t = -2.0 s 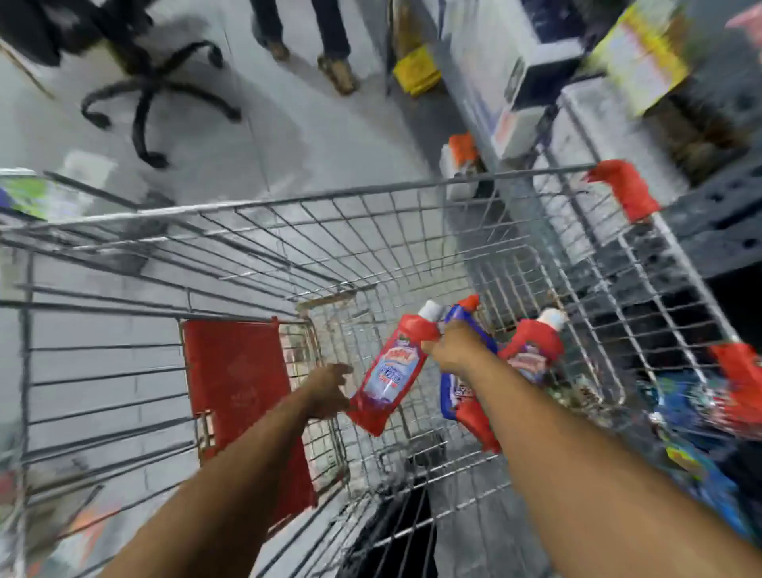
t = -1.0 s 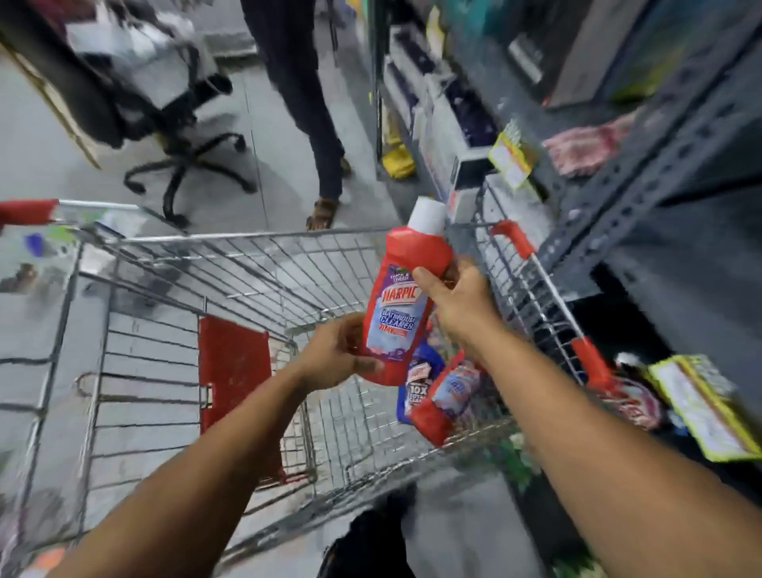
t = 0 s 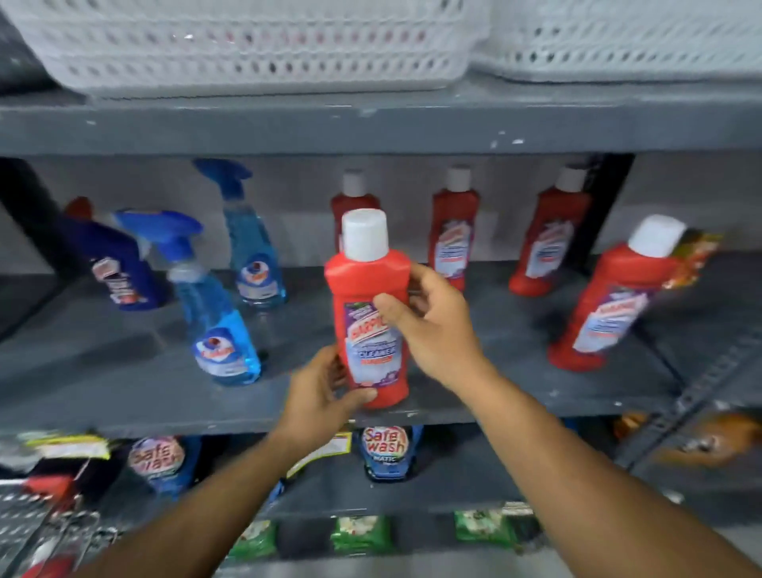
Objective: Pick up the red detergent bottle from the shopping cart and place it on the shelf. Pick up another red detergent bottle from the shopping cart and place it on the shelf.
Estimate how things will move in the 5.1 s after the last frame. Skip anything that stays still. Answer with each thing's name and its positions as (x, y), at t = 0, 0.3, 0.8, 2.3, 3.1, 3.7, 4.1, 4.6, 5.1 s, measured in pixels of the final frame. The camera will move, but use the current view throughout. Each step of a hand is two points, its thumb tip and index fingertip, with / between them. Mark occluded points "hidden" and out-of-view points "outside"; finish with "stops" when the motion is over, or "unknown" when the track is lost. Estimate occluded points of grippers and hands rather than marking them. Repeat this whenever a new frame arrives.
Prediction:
red Harpic bottle with white cap: (370, 316) (472, 304) (488, 303) hidden hidden (495, 307) (495, 307) (495, 307) hidden
red Harpic bottle with white cap: hidden hidden hidden outside outside (64, 433) (340, 331) (377, 313) (381, 329)
left hand: (368, 398)/(358, 352) (463, 372)/(452, 335) (481, 365)/(461, 331) outside outside (116, 540)/(95, 493) (341, 412)/(322, 380) (373, 378)/(354, 352) outside
right hand: (374, 298)/(384, 271) (488, 285)/(489, 265) (507, 288)/(509, 262) outside outside (15, 425)/(31, 350) (339, 319)/(351, 267) (376, 300)/(388, 253) (180, 405)/(167, 382)

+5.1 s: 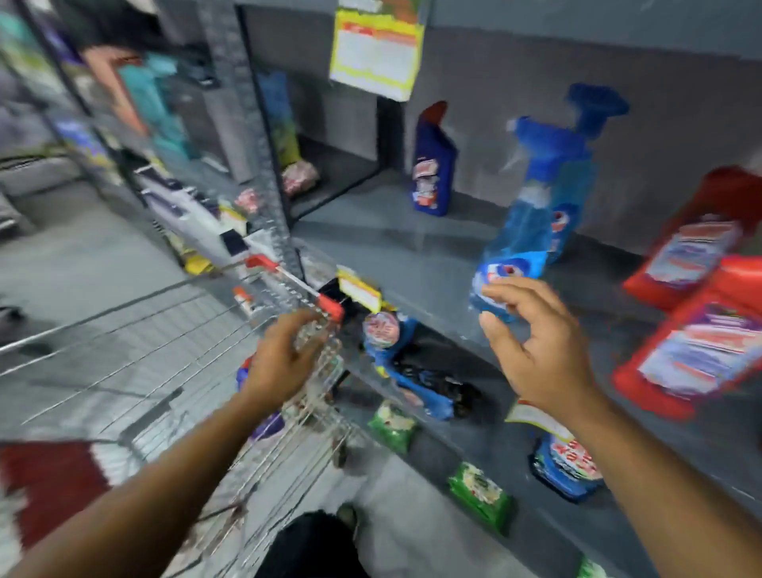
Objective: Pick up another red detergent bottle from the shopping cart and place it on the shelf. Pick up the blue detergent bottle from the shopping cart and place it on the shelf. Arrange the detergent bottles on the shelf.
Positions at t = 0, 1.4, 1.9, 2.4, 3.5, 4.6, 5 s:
blue Harpic bottle with orange cap: (257, 403) (245, 395) (225, 369) (226, 269) (406, 227) (367, 218) (367, 218)
left hand: (322, 338)/(320, 321) (245, 428)/(242, 422) (230, 408)/(227, 399) (224, 324)/(222, 304) (382, 260)/(394, 236) (329, 268)/(341, 227) (449, 297)/(476, 273)
right hand: (488, 312)/(484, 288) (249, 387)/(252, 385) (236, 365)/(236, 354) (242, 269)/(243, 244) (409, 224)/(447, 207) (401, 301)/(435, 267) (480, 321)/(489, 283)

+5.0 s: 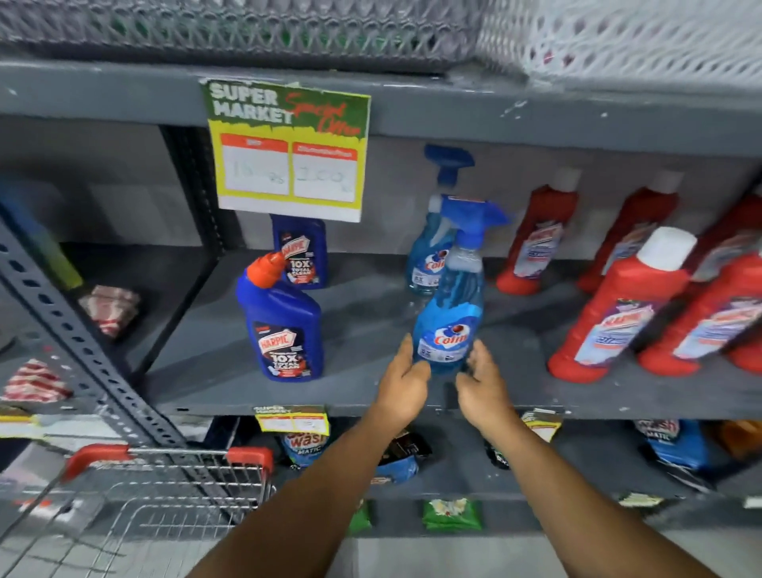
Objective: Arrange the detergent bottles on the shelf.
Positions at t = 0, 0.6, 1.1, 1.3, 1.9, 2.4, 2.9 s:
red Harpic bottle with white cap: (714, 319) (714, 319) (714, 319) (714, 319) (728, 311) stops
red Harpic bottle with white cap: (619, 316) (619, 316) (605, 312) (595, 311) stops
left hand: (423, 375)/(423, 334) (414, 391)/(392, 342) (587, 388)/(577, 345) (585, 390)/(574, 340) (686, 385)/(651, 339) (701, 393)/(659, 349) outside
right hand: (458, 381)/(445, 340) (490, 398)/(513, 354) (602, 394)/(593, 343) (597, 395)/(590, 342) (709, 391)/(707, 341) (745, 397)/(759, 353) outside

